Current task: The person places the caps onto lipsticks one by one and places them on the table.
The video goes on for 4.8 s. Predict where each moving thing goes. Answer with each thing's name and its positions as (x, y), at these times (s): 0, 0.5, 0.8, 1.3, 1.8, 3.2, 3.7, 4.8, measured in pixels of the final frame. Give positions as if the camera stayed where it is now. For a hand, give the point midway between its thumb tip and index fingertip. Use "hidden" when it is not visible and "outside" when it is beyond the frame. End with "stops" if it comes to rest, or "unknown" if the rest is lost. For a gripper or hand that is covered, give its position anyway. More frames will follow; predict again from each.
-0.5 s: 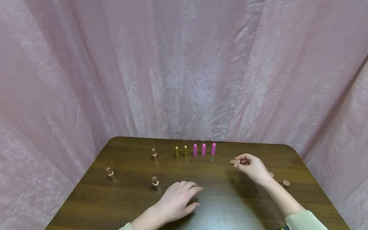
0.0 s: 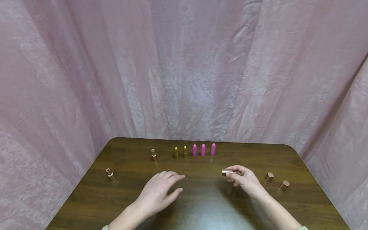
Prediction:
rose gold lipstick cap: (227, 172) (226, 176) (226, 178) (225, 179) (224, 179) (212, 181) (206, 183) (200, 184)
rose gold lipstick tube: (155, 184) (155, 184) (155, 184) (155, 184) (155, 183) (191, 181) (194, 183) (193, 187)
left hand: (181, 182) (146, 172) (152, 184) (156, 186) (155, 185) (189, 182) (192, 184) (193, 186)
right hand: (224, 171) (223, 174) (222, 176) (222, 178) (221, 178) (209, 180) (204, 182) (199, 182)

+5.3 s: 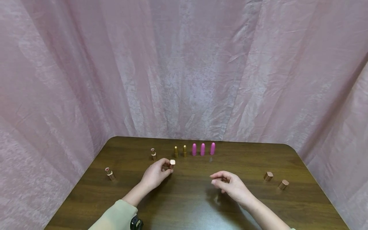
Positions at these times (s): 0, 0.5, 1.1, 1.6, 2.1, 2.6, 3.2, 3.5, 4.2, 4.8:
rose gold lipstick cap: (173, 164) (168, 150) stops
rose gold lipstick tube: (171, 168) (168, 156) stops
rose gold lipstick cap: (269, 176) (269, 176) (269, 176) (269, 176) (269, 176) (269, 176) (269, 173) (267, 170) (241, 169) (220, 177)
left hand: (171, 167) (168, 155) (167, 155) (168, 166) (184, 179) (204, 191) (216, 201) (214, 200) (201, 191) (174, 175)
right hand: (209, 179) (215, 180) (217, 181) (229, 178) (251, 173) (263, 171) (263, 175) (260, 173) (236, 169) (218, 175)

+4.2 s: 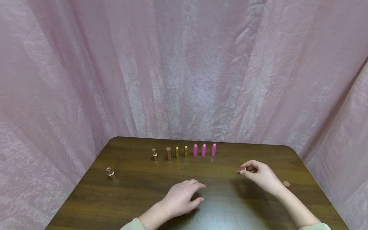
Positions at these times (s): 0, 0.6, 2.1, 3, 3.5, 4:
rose gold lipstick cap: (243, 170) (222, 178) (220, 182) (223, 181) (221, 181) (217, 183)
rose gold lipstick tube: (155, 155) (155, 155) (154, 155) (159, 161) (173, 175) (190, 182)
left hand: (203, 192) (175, 176) (155, 156) (156, 164) (171, 176) (187, 181)
right hand: (238, 169) (219, 175) (217, 179) (220, 179) (218, 179) (214, 180)

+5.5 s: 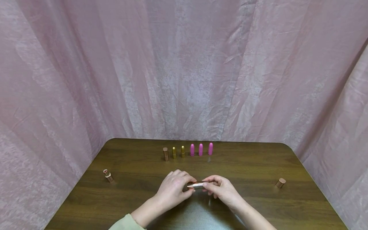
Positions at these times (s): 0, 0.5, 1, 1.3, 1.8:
rose gold lipstick cap: (202, 185) (199, 184) (183, 177) (172, 170) (157, 160)
rose gold lipstick tube: (193, 186) (191, 186) (176, 181) (167, 175) (155, 165)
left hand: (193, 186) (191, 185) (178, 181) (168, 175) (155, 166)
right hand: (201, 183) (198, 183) (206, 181) (212, 179) (220, 182)

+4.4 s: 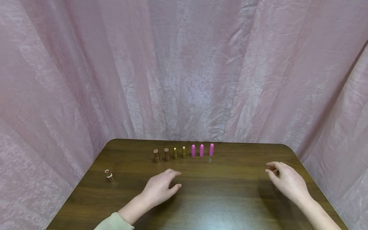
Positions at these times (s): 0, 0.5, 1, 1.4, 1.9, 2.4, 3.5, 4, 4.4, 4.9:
rose gold lipstick cap: (281, 184) (281, 184) (282, 182) (282, 182) (274, 179) (246, 179) (227, 185) stops
left hand: (179, 178) (193, 187) (204, 191) (206, 193) (203, 192) (193, 187) (118, 164) (100, 168) (103, 178) (109, 177)
right hand: (263, 168) (277, 169) (276, 179) (276, 182) (267, 180) (242, 177) (223, 183) stops

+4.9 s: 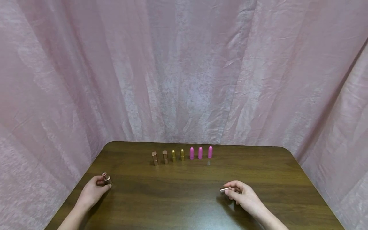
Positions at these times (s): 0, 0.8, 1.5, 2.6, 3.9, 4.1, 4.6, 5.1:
rose gold lipstick cap: (225, 190) (225, 190) (225, 189) (227, 187) (215, 186) (214, 187) (212, 187) (210, 188)
rose gold lipstick tube: (106, 179) (106, 178) (120, 174) (161, 179) (192, 186) (194, 186) (196, 187) (197, 188)
left hand: (107, 180) (107, 179) (121, 177) (160, 181) (190, 186) (192, 187) (194, 188) (195, 188)
right hand: (222, 187) (221, 189) (222, 188) (224, 185) (213, 185) (211, 186) (208, 187) (206, 187)

